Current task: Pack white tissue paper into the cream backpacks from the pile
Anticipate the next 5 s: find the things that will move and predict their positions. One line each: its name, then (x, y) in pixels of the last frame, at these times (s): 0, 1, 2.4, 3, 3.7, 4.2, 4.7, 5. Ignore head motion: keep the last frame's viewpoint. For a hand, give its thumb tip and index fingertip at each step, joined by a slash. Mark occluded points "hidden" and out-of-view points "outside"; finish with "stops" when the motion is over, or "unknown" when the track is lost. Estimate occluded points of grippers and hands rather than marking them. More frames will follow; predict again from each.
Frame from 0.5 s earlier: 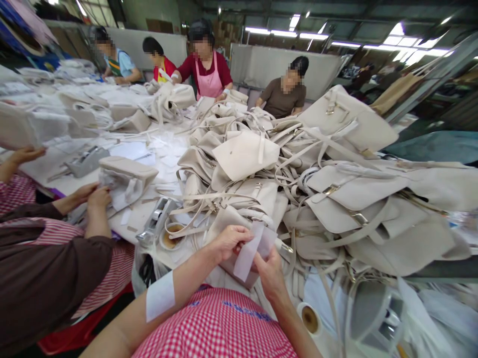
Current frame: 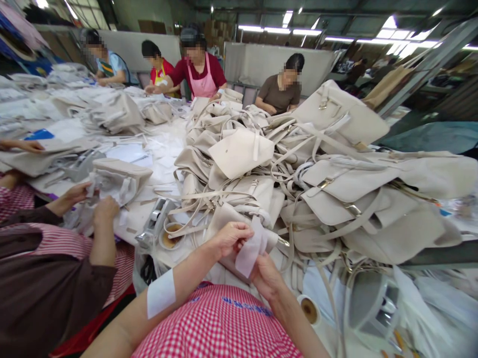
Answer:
white tissue paper sheet: (253, 248) (254, 238) (249, 244) (248, 248) (249, 246) (245, 249) (240, 244) (238, 239)
left hand: (259, 234)/(246, 237) (258, 228)/(246, 231) (243, 246)/(238, 250) (240, 249)/(234, 254) (250, 238)/(243, 241) (247, 245)/(247, 249) (237, 257)/(237, 253) (230, 240)/(231, 245)
right hand: (245, 249)/(244, 241) (247, 248)/(243, 241) (257, 233)/(250, 240) (250, 231)/(252, 231) (275, 230)/(266, 227) (243, 231)/(238, 231) (243, 227)/(239, 229) (243, 229)/(240, 234)

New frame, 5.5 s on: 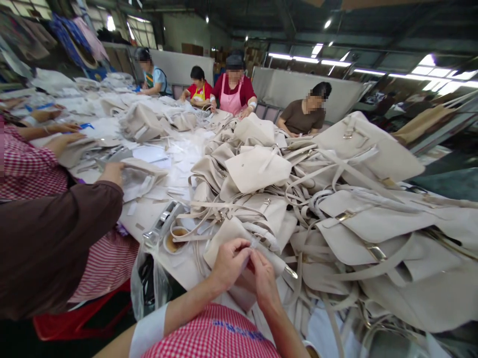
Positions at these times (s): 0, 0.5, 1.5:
white tissue paper sheet: (249, 258) (238, 267) (244, 274)
left hand: (249, 250)/(253, 248) (254, 251)/(246, 244) (258, 255)/(247, 253)
right hand: (250, 250)/(240, 250) (257, 254)/(253, 249) (252, 246)/(252, 253)

